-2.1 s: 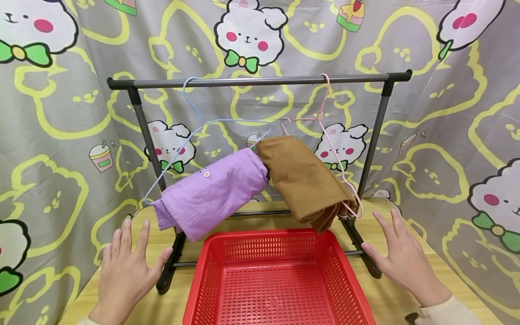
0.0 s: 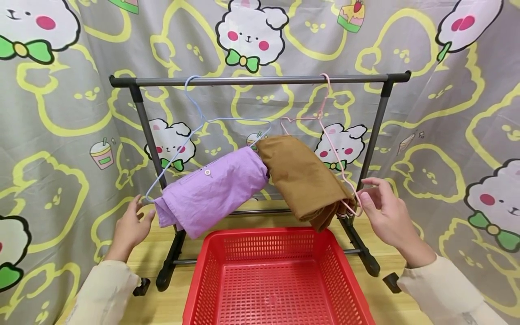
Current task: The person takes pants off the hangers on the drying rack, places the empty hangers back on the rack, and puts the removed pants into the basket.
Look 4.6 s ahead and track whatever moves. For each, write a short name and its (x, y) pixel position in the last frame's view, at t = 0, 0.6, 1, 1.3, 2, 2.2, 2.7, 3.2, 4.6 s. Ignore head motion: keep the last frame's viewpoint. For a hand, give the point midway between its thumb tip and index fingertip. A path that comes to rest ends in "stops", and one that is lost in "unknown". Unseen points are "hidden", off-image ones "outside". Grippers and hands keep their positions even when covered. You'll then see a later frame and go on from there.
left hand: (143, 201) (146, 186) (151, 175) (158, 174) (160, 178) (161, 179) (163, 181) stops
right hand: (364, 188) (354, 186) (349, 187) (346, 187) (342, 176) (344, 174) (348, 173) (351, 170) (356, 167)

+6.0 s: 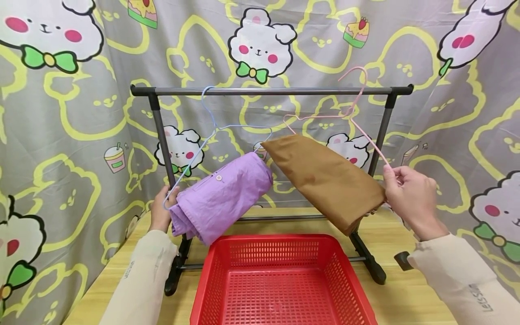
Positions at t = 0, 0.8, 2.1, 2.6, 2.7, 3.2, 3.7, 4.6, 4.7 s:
brown folded pants: (327, 182) (330, 188) (329, 201) (329, 207) (329, 207) (328, 212) stops
pink wire hanger: (346, 135) (347, 141) (341, 152) (337, 158) (336, 158) (335, 163) stops
left hand: (174, 189) (175, 189) (175, 190) (175, 190) (175, 191) (175, 190) (170, 186) (172, 228) (173, 234)
right hand: (391, 173) (401, 176) (402, 182) (400, 188) (399, 188) (399, 195) stops

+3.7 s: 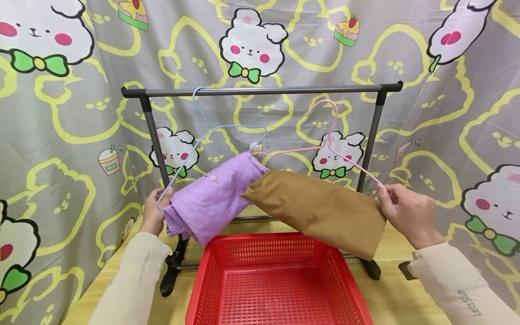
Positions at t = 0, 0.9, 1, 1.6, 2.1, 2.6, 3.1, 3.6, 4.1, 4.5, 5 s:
left hand: (164, 188) (167, 229) (167, 234) (148, 201) (153, 188) (184, 193) (204, 216) (208, 217) (234, 208) (249, 202) (263, 205)

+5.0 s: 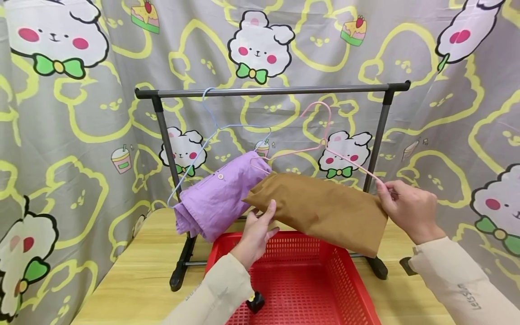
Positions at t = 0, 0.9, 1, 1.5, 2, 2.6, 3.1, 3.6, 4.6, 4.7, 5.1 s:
brown folded pants: (320, 211) (312, 206) (311, 205) (308, 205) (308, 204) (305, 201) (305, 202) (303, 200) (303, 195) stops
pink wire hanger: (323, 162) (314, 156) (313, 157) (312, 155) (312, 154) (311, 153) (309, 156) (309, 157) (313, 151) stops
left hand: (269, 203) (279, 192) (284, 194) (299, 197) (303, 200) (302, 194) (300, 193) (298, 192) (297, 188) stops
right hand: (386, 187) (376, 181) (375, 181) (373, 183) (373, 182) (371, 182) (367, 183) (372, 194) stops

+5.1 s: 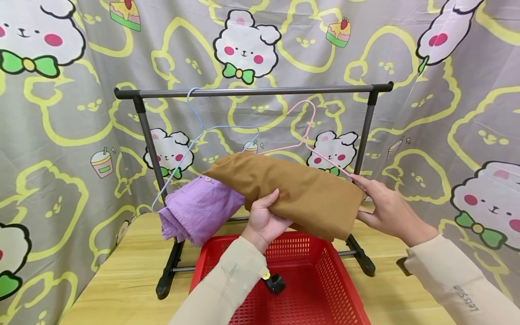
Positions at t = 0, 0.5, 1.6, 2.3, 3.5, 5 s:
pink wire hanger: (301, 153) (303, 152) (305, 152) (306, 151) (308, 149) (313, 159)

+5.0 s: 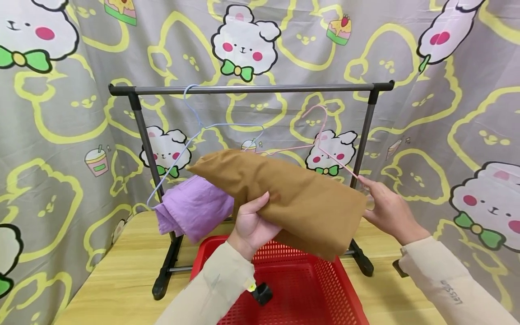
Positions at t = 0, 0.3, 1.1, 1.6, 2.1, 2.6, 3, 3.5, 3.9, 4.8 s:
brown folded pants: (284, 200) (281, 203) (277, 209) (273, 216) (271, 220) (271, 224) (271, 230) (272, 240) (273, 249) (274, 260)
pink wire hanger: (313, 159) (312, 160) (315, 160) (315, 159) (319, 157) (325, 154) (326, 153) (321, 158) stops
left hand: (274, 192) (275, 194) (273, 202) (272, 205) (275, 209) (276, 213) (277, 220) (277, 232) (277, 240) (271, 257)
right hand: (361, 193) (358, 191) (362, 191) (363, 191) (364, 189) (368, 187) (371, 187) stops

